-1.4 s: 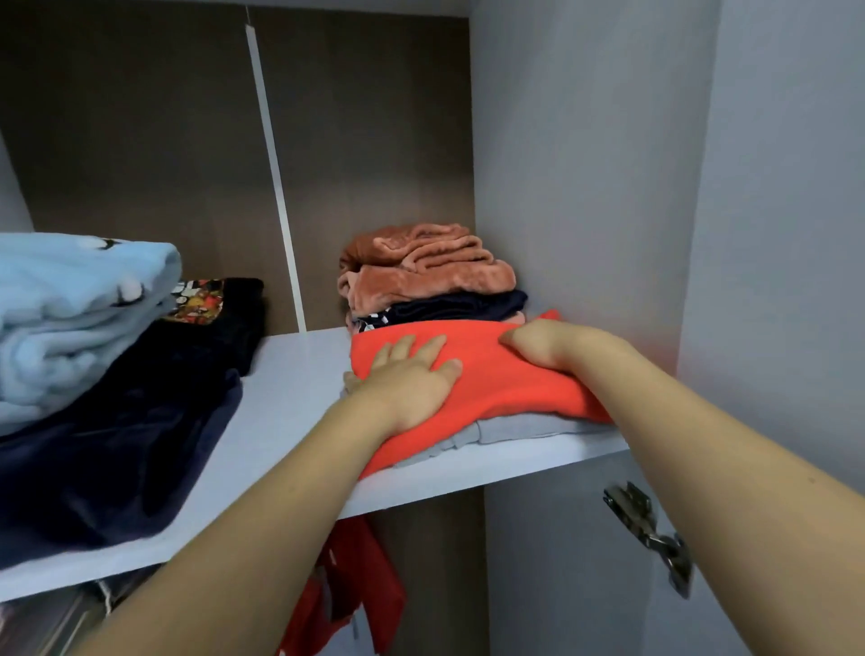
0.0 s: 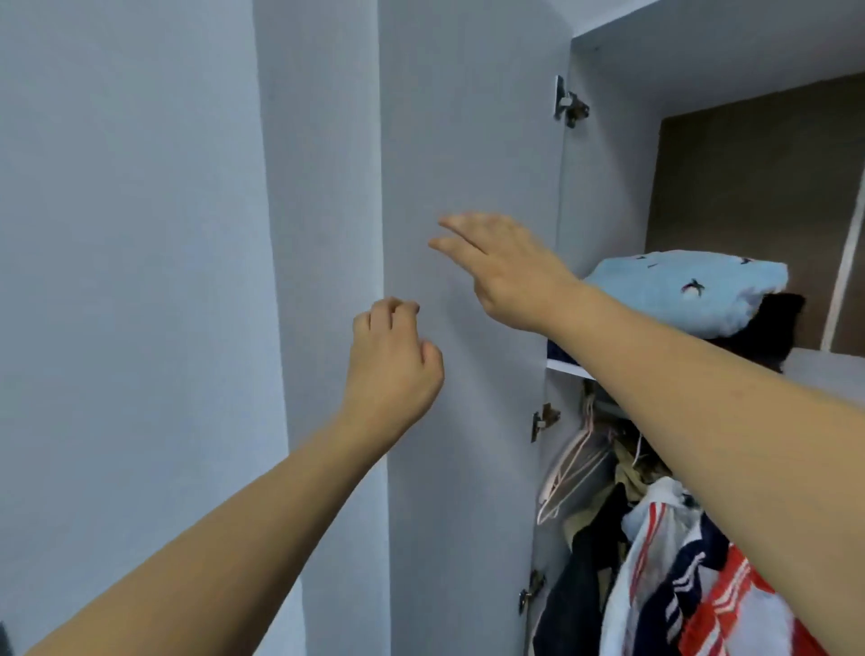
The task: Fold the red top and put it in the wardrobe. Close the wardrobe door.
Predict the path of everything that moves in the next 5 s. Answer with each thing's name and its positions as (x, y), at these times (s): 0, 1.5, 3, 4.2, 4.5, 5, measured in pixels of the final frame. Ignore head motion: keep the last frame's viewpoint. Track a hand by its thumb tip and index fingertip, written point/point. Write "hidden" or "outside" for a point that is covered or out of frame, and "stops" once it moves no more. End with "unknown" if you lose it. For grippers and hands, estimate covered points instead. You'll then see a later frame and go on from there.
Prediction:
plain white wardrobe door: (466, 365) (650, 375) (643, 386) stops
left hand: (418, 339)/(409, 302) (838, 394)/(696, 322) outside unknown
right hand: (491, 269)/(445, 239) (841, 267)/(835, 207) outside unknown

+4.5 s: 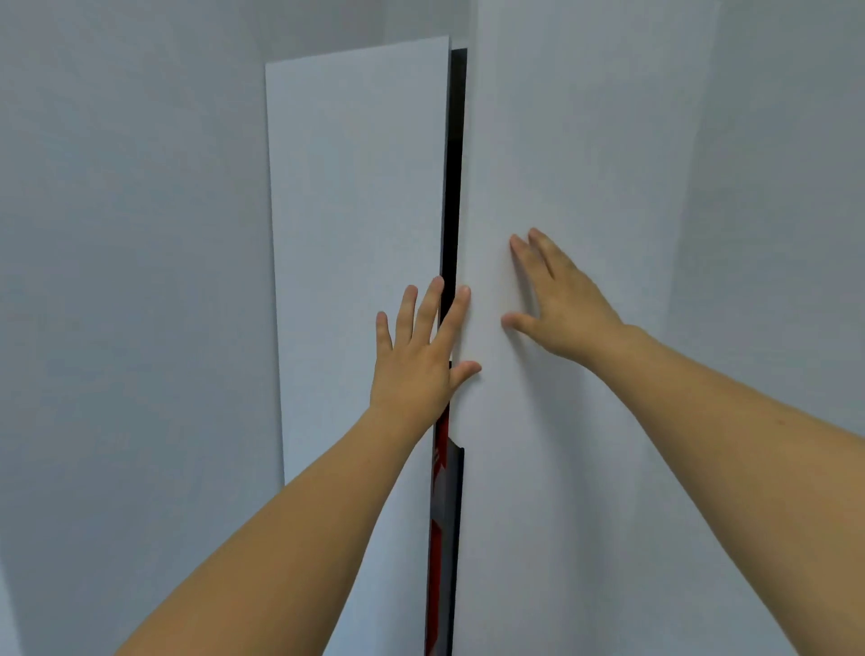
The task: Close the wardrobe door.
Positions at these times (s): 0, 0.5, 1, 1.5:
white wardrobe door with black handle: (561, 372) (546, 349) (554, 346) (555, 347)
left hand: (479, 360)/(457, 287) (441, 329)/(427, 274) (447, 320)/(437, 273) (447, 317)/(438, 272)
right hand: (505, 313)/(520, 234) (474, 311)/(480, 251) (479, 305)/(485, 258) (479, 305)/(485, 261)

